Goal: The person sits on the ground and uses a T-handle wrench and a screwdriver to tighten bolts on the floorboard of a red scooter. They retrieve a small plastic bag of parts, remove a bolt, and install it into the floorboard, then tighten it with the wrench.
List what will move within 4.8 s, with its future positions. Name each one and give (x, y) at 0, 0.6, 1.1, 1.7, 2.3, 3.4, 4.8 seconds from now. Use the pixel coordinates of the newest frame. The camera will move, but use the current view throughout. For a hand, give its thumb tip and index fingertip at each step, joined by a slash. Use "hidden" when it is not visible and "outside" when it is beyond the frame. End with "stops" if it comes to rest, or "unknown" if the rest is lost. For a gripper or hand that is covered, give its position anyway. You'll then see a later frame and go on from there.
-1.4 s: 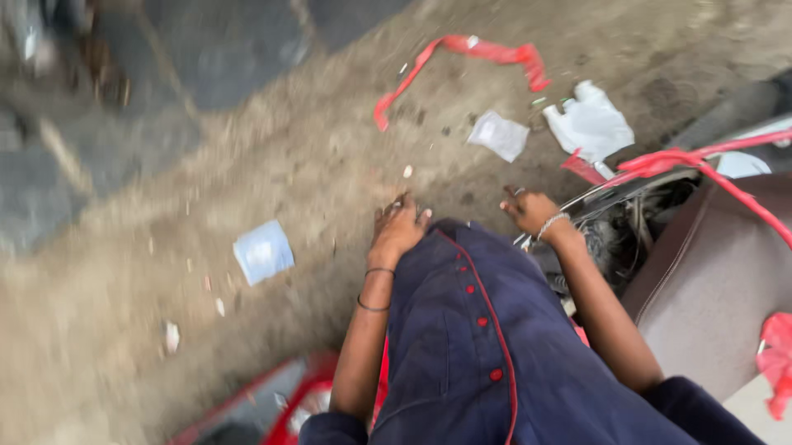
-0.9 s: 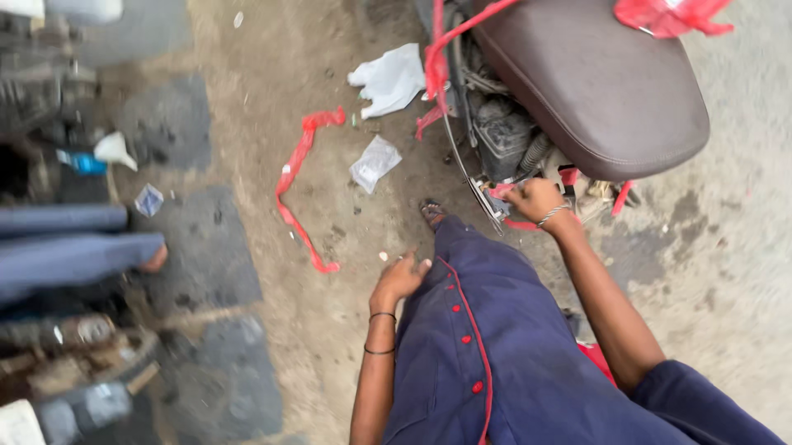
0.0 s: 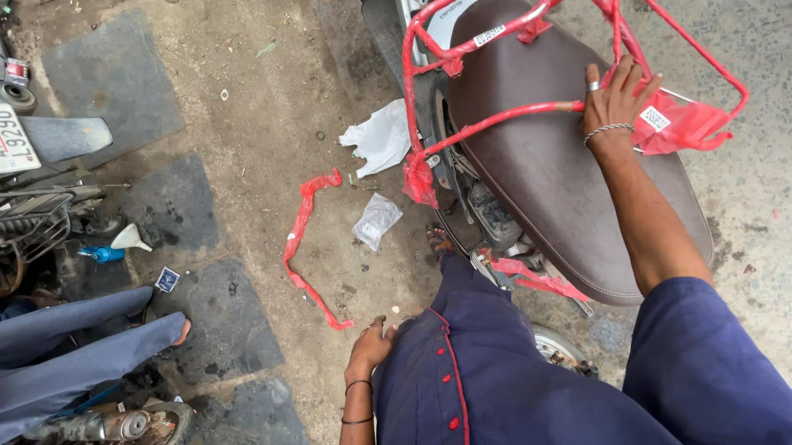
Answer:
red plastic-wrapped metal scooter guard: (579, 106) (594, 123) (527, 192) outside outside outside outside
left hand: (395, 327)/(381, 317) (399, 299)/(389, 289) (336, 286)/(340, 279) outside outside outside outside
right hand: (594, 94)/(597, 62) (617, 110)/(627, 94) (576, 154)/(600, 147) (366, 382)/(369, 361) outside/(397, 443) outside outside

